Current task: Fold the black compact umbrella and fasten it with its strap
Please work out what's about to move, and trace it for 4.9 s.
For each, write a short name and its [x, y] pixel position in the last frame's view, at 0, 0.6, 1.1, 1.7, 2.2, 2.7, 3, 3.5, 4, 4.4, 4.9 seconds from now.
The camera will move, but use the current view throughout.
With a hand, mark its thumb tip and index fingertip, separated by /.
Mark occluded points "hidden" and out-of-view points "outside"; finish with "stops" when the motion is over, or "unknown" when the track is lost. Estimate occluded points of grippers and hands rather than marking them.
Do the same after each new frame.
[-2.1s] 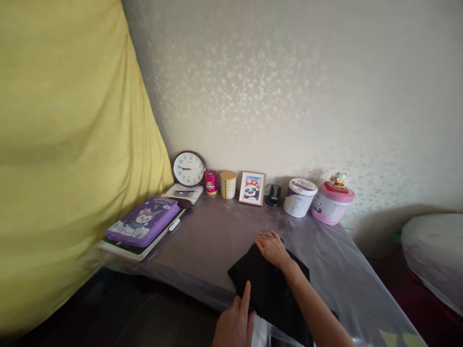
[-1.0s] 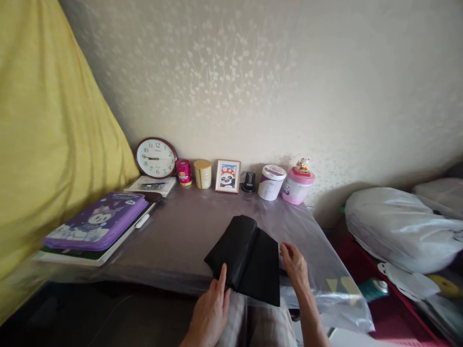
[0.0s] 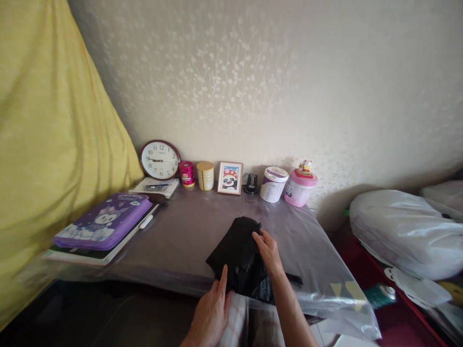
right hand: [254, 232]/[253, 230] [237, 232]/[237, 226] [236, 250]/[230, 247] [243, 231]/[239, 226] [275, 233]/[274, 230] [277, 244]/[276, 244] [272, 244]/[271, 249] [266, 239]/[264, 243] [245, 227]/[248, 224] [240, 228]/[243, 222] [242, 238]/[238, 231]

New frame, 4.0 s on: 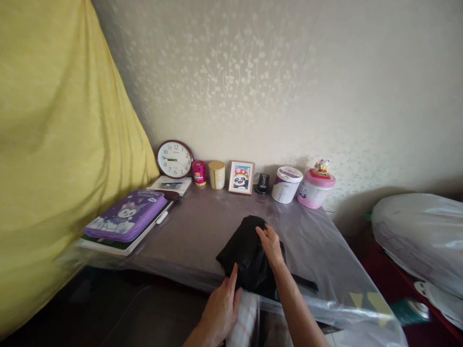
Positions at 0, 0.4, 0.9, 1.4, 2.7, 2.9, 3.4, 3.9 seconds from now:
right hand: [257, 227]/[259, 225] [251, 229]/[254, 222] [254, 239]/[250, 232] [254, 228]/[248, 223] [288, 248]/[284, 248] [286, 247]/[282, 249] [283, 246]/[278, 242] [272, 234]/[267, 231]

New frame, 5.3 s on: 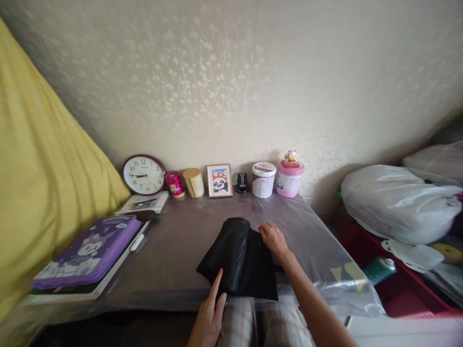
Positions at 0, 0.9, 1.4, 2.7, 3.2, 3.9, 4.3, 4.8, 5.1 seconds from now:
right hand: [261, 229]/[257, 231] [269, 241]/[268, 243] [258, 238]/[258, 244] [238, 238]/[231, 235] [232, 241]/[226, 238] [273, 243]/[268, 241] [267, 241]/[263, 241] [264, 244]/[263, 242] [257, 243]/[250, 240]

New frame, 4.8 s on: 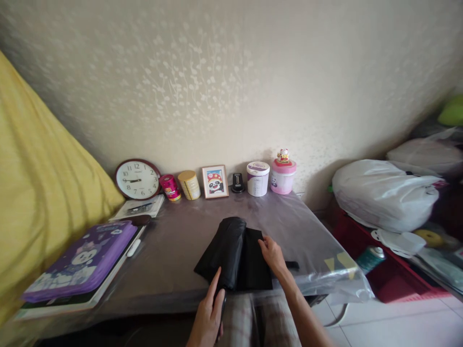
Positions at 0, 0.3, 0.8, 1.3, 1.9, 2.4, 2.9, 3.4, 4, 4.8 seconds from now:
left hand: [223, 287]/[218, 271] [221, 283]/[216, 269] [222, 283]/[216, 269] [224, 287]/[219, 270] [224, 287]/[220, 270] [225, 292]/[221, 270] [224, 298]/[223, 268] [222, 296]/[222, 270] [223, 297]/[221, 270] [225, 291]/[217, 271]
right hand: [260, 241]/[260, 239] [254, 240]/[247, 238] [242, 282]/[240, 279] [266, 249]/[264, 245] [257, 241]/[258, 237] [236, 233]/[242, 224] [227, 249]/[224, 244] [240, 231]/[235, 227] [238, 227]/[234, 223] [262, 240]/[258, 238]

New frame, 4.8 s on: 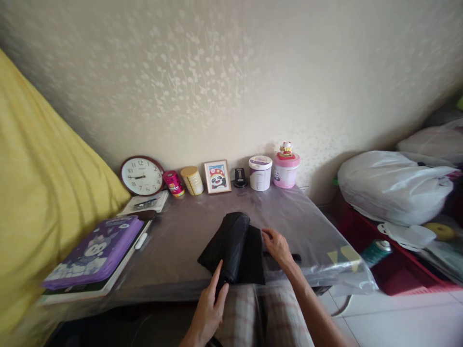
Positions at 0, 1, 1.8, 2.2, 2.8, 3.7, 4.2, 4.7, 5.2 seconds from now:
black compact umbrella: [233, 248] [231, 250] [231, 250] [229, 250] [230, 251] [239, 253] [248, 254] [231, 253] [231, 254]
left hand: [228, 282]/[220, 263] [222, 282]/[216, 268] [226, 283]/[219, 267] [228, 285]/[216, 265] [229, 286]/[218, 262] [225, 293]/[213, 265] [223, 295]/[215, 264] [220, 286]/[210, 268] [223, 288]/[211, 269]
right hand: [264, 234]/[260, 232] [269, 235]/[267, 237] [251, 226]/[249, 231] [238, 227]/[237, 225] [225, 258]/[220, 249] [265, 213]/[261, 214] unknown

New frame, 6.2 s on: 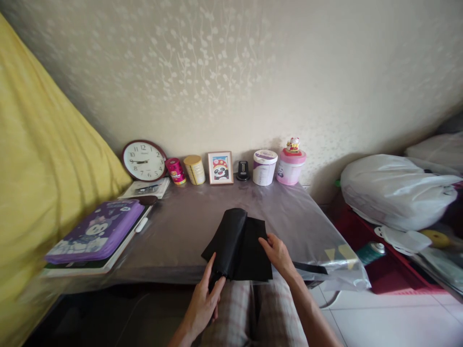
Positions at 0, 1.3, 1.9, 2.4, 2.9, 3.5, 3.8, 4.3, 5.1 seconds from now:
right hand: [261, 238]/[262, 242] [222, 248]/[217, 244] [236, 217]/[231, 214] [237, 219]/[232, 215] [269, 229]/[265, 228] [256, 230]/[258, 240] [251, 229]/[254, 236] [235, 223]/[235, 218] [244, 228]/[243, 220]

